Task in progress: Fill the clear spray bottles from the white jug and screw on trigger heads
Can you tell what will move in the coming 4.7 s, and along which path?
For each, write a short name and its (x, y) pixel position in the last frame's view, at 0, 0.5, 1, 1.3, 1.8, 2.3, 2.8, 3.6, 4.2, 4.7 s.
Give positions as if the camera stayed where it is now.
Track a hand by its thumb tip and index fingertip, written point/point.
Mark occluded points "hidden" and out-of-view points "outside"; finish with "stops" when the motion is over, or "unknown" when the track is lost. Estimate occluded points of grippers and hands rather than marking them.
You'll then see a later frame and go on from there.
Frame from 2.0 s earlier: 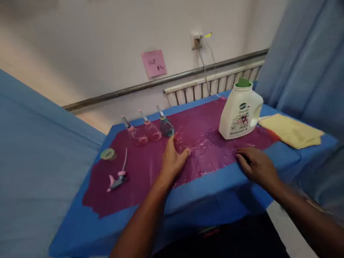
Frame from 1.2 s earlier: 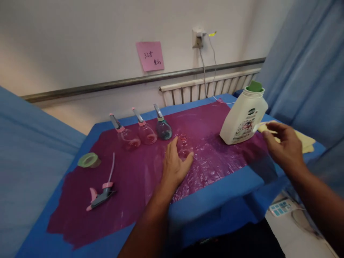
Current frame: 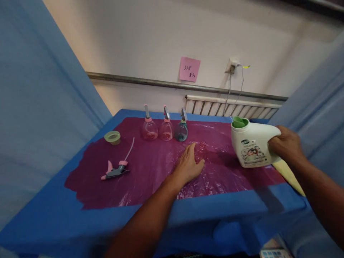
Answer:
white jug with green spout: (254, 145) (245, 149) (248, 146) (250, 145) (253, 144) (255, 144) (255, 143) stops
right hand: (270, 137)/(268, 135) (258, 135)/(254, 131) (258, 130)/(257, 130) (257, 130)/(259, 128) (259, 129)/(260, 127) (259, 129)/(262, 128) (260, 127)/(262, 128) stops

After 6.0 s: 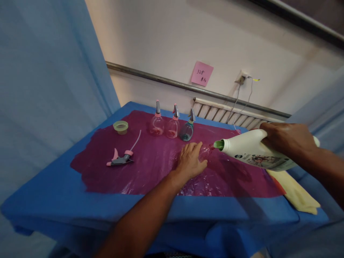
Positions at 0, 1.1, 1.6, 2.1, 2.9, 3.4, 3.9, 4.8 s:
white jug with green spout: (257, 149) (250, 150) (251, 149) stops
pink and grey trigger head: (120, 159) (120, 159) (120, 159) (115, 167) (200, 111) (225, 117) (208, 135) (209, 136)
right hand: (264, 134)/(265, 135) (255, 144)/(259, 148) unknown

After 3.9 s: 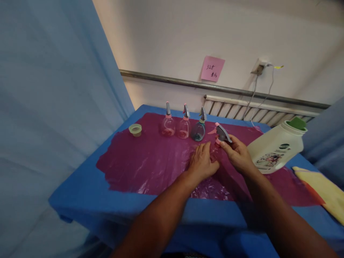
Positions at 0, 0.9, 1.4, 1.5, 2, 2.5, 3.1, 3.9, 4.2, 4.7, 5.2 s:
left hand: (215, 160)/(212, 145) (217, 159)/(211, 140) (217, 158)/(217, 138) (217, 159)/(217, 138) (216, 159)/(218, 138) (216, 159)/(217, 139) (216, 159)/(215, 139) (216, 160)/(217, 140) (216, 159)/(216, 140) (217, 158)/(211, 136) (216, 156)/(210, 136)
right hand: (219, 142)/(218, 137) (216, 143)/(219, 140) (216, 145)/(227, 137) (219, 144)/(229, 134) (219, 145)/(228, 130) (218, 144)/(229, 129) (216, 143)/(231, 130) (218, 145)/(230, 131) (217, 145)/(230, 131) (216, 145)/(228, 133) (213, 144)/(225, 134)

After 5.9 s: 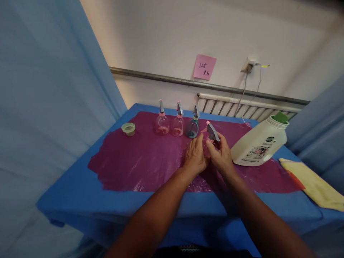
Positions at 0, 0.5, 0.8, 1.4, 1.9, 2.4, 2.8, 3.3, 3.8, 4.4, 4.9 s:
clear pink spray bottle: (206, 151) (206, 151) (207, 150) (211, 131) (218, 126) stops
pink and grey trigger head: (212, 132) (214, 132) (214, 131) (219, 115) stops
clear teal spray bottle: (192, 128) (192, 128) (192, 128) (192, 128) (192, 128) (194, 130) (206, 145) (206, 148) (204, 148) (201, 149) (201, 148)
green and grey trigger head: (196, 113) (196, 113) (196, 113) (196, 113) (196, 113) (199, 113) (212, 130) (211, 133) (208, 135) (205, 137) (207, 142)
left hand: (208, 153)/(204, 134) (208, 153)/(203, 132) (211, 153)/(202, 132) (209, 154)/(207, 139) (206, 150)/(205, 141) (203, 148)/(203, 139) (210, 150)/(202, 134) (208, 152)/(207, 141) (209, 151)/(203, 139) stops
right hand: (207, 141)/(211, 134) (204, 139)/(210, 139) (206, 137)/(213, 136) (214, 119)/(217, 119) (212, 123)/(217, 114) (196, 119)/(198, 114) (206, 137)/(211, 128) (207, 141)/(214, 129) (206, 142)/(215, 128) (203, 140)/(214, 127) (206, 143)/(217, 127)

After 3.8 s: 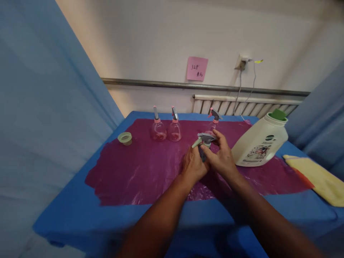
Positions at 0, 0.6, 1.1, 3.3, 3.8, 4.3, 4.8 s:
white jug with green spout: (260, 141) (260, 141) (260, 141) (259, 141) (258, 141) (260, 144) (264, 148)
green and grey trigger head: (205, 139) (203, 141) (205, 147) (145, 181) stops
right hand: (203, 147)/(212, 131) (201, 145)/(211, 130) (204, 147)/(214, 130) (270, 145)/(273, 139) (271, 140)/(267, 138) unknown

